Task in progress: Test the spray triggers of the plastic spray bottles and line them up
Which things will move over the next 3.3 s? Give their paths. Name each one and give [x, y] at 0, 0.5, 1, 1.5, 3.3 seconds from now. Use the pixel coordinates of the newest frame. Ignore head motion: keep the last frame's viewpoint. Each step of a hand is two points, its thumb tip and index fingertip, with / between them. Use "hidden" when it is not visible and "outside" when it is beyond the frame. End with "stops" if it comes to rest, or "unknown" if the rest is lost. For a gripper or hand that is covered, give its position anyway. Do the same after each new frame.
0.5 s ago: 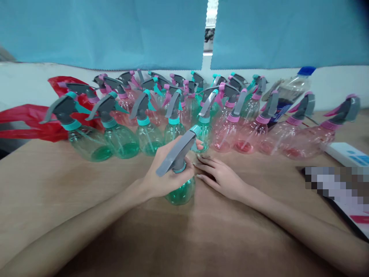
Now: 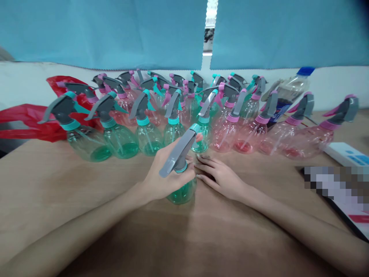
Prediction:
left hand: [188, 166]/[200, 134] [190, 167]/[203, 133] [192, 167]/[206, 133] [190, 167]/[209, 141] [199, 167]/[199, 136]

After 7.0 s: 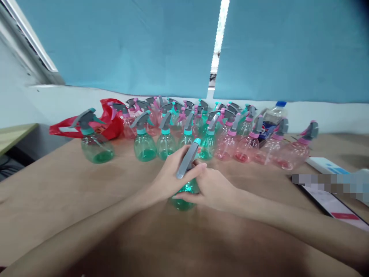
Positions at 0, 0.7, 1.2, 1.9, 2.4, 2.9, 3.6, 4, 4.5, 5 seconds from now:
green spray bottle with grey and teal trigger: [186, 179] [193, 157] [195, 150] [196, 148] [195, 149] [196, 150] [195, 150] [195, 150] [196, 149] [197, 146]
left hand: [204, 164]/[201, 152] [195, 152]/[202, 142] [195, 153]/[200, 143] [191, 155]/[195, 153] [195, 153]/[199, 144] [194, 153]/[199, 144] [195, 153]/[198, 143] [195, 153]/[199, 143] [194, 154]/[198, 148] [196, 154]/[196, 152]
right hand: [174, 198]/[182, 174] [207, 186]/[203, 168] [207, 182]/[203, 169] stops

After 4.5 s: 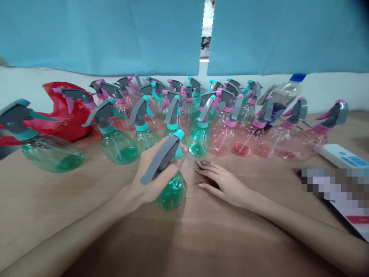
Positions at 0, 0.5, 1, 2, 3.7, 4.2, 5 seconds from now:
left hand: [178, 163]/[184, 153] [180, 164]/[181, 161] [180, 158]/[184, 146] [180, 159]/[183, 145] [177, 162]/[184, 152] [177, 164]/[186, 143] [179, 163]/[188, 145]

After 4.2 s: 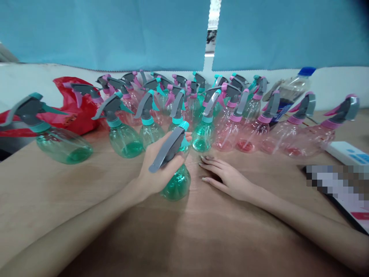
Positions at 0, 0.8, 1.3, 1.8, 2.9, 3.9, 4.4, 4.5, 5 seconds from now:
left hand: [182, 156]/[191, 136] [184, 154]/[193, 138] [184, 156]/[193, 138] [181, 154]/[190, 146] [184, 155]/[193, 137] [182, 156]/[192, 138] [184, 156]/[189, 153] [185, 157]/[189, 154] [187, 155]/[195, 142]

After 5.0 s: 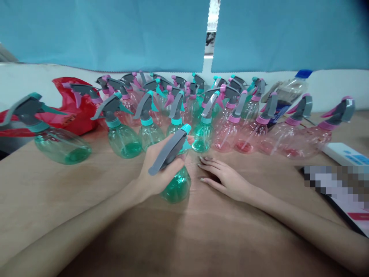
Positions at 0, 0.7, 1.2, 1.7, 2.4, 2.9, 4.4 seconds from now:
green spray bottle with grey and teal trigger: [174, 170] [177, 172] [140, 196] [69, 177] [89, 145] [88, 141] [88, 135]
green spray bottle with grey and teal trigger: [121, 133] [121, 133] [121, 133] [121, 133] [121, 133] [121, 133] [115, 156]
left hand: [185, 155]/[194, 143] [194, 155]/[192, 137] [158, 175]/[152, 150] [32, 196]/[36, 174] [54, 188]/[61, 182] [64, 186]/[70, 178] [83, 168]/[86, 160]
right hand: [203, 181]/[198, 166] [201, 188]/[196, 168] [136, 226]/[141, 182] [56, 199]/[78, 165] [81, 157]/[98, 138] [82, 152]/[97, 132] [99, 169]/[120, 150]

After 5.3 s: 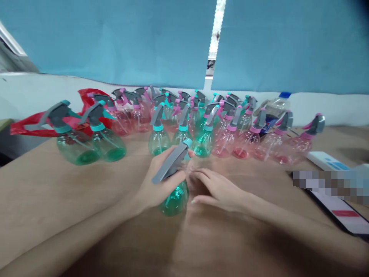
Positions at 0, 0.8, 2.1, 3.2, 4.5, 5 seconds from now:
green spray bottle with grey and teal trigger: [174, 183] [184, 168] stops
left hand: [185, 171]/[192, 158] [192, 160]/[196, 156] [197, 158]/[203, 145] [194, 159]/[202, 145] stops
right hand: [191, 203]/[189, 175] [207, 187]/[202, 167] [208, 183]/[202, 168] stops

